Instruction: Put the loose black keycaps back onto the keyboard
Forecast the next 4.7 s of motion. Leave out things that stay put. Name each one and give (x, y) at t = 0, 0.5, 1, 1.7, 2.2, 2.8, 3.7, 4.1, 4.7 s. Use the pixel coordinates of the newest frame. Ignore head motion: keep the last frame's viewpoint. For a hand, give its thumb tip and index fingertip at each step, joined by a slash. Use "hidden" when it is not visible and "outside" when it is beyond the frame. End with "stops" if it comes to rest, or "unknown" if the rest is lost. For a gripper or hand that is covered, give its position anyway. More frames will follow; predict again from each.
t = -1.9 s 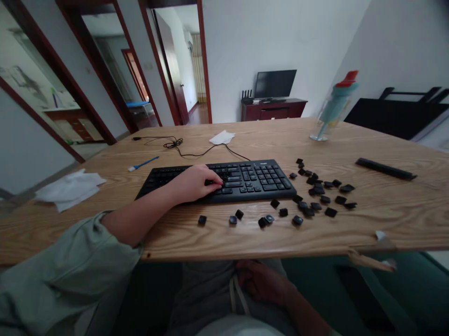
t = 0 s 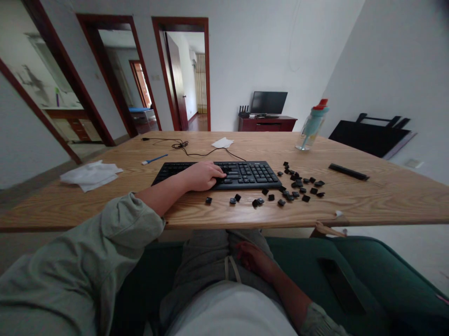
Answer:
black keycap: hidden hidden (224, 177) (224, 177) (221, 175) (220, 160) hidden hidden hidden
left hand: (215, 179)/(228, 180) (215, 177)/(226, 177) (222, 178)/(224, 178) (222, 178)/(226, 180) (220, 177)/(223, 177) (221, 164)/(223, 159) (232, 275)/(246, 281) (262, 309)/(269, 301) (260, 293)/(259, 286)
right hand: (241, 245)/(236, 247) (242, 246)/(237, 247) (242, 246)/(237, 247) (242, 246)/(237, 247) (242, 246)/(237, 247) (242, 246)/(237, 247) (269, 273)/(258, 284) (269, 262)/(263, 270) (257, 243)/(249, 247)

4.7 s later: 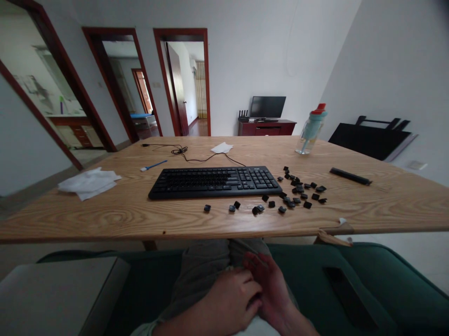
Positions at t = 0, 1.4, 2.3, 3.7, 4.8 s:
black keycap: hidden (222, 158) (223, 162) (226, 159) (218, 178)
left hand: (262, 308)/(260, 300) (224, 160)/(219, 157) (222, 161)/(219, 156) (227, 164)/(223, 159) (215, 181)/(217, 181)
right hand: (258, 253)/(249, 257) (224, 164)/(223, 158) (229, 167)/(224, 161) (229, 165)/(222, 158) (220, 183)/(223, 183)

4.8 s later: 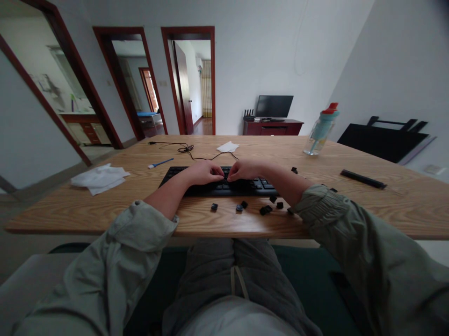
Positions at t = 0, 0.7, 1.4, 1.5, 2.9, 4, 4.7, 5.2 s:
right hand: (228, 182)/(230, 182) (228, 182)/(229, 182) (232, 184)/(229, 182) (232, 183)/(229, 182) (229, 183)/(226, 182) (229, 184)/(231, 181) (228, 184)/(231, 180) (232, 172)/(233, 171)

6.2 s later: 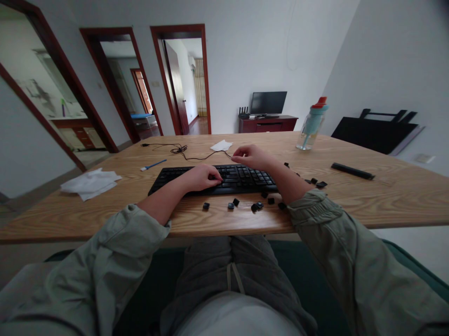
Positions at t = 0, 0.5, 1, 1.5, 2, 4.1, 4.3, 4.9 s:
black keycap: (236, 202) (236, 202) (236, 202) (236, 202) (236, 202) (238, 201) (237, 196) (215, 167)
left hand: (219, 182)/(222, 183) (220, 182)/(222, 183) (220, 183)/(223, 184) (218, 187)/(225, 188) (220, 189)/(224, 187) (236, 204)/(242, 205) (233, 196)/(239, 197) (216, 168)/(214, 166)

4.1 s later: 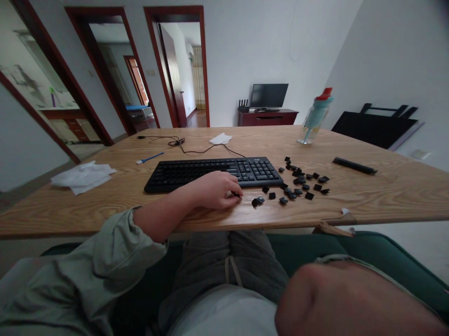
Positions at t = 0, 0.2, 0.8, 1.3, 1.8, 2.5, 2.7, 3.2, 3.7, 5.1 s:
black keycap: (238, 195) (236, 190) (214, 160) (215, 159) (216, 160) (222, 159) (225, 160) (224, 159) (224, 158) (226, 151)
left hand: (236, 199)/(242, 200) (233, 191)/(239, 191) (216, 161)/(213, 159) (215, 161)/(215, 158) (216, 161)/(217, 159) (225, 162)/(223, 159) (224, 164)/(225, 158) (224, 163)/(222, 158) (225, 162)/(224, 158) (226, 153)/(224, 151)

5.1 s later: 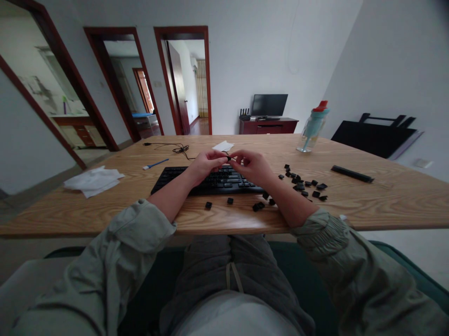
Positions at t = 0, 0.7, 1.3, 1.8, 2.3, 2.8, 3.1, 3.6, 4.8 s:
black keycap: (229, 159) (230, 174) (228, 174) hidden hidden hidden hidden hidden hidden
black keycap: (230, 201) (230, 201) (230, 201) (230, 201) (230, 201) (230, 201) (230, 201) (230, 201) (233, 188)
left hand: (229, 161)/(227, 159) (228, 175)/(231, 175) (227, 175)/(230, 176) (225, 174)/(230, 170) (219, 175)/(229, 174) (223, 175)/(227, 171) (223, 172)/(224, 170) (227, 175)/(229, 174) (173, 153)/(175, 153)
right hand: (230, 163)/(228, 159) (241, 159)/(238, 157) (241, 158)/(238, 159) (243, 156)/(241, 158) (251, 149)/(250, 150) (253, 148)/(251, 149) (255, 147)/(253, 148) (257, 146)/(254, 146) (237, 193)/(234, 190)

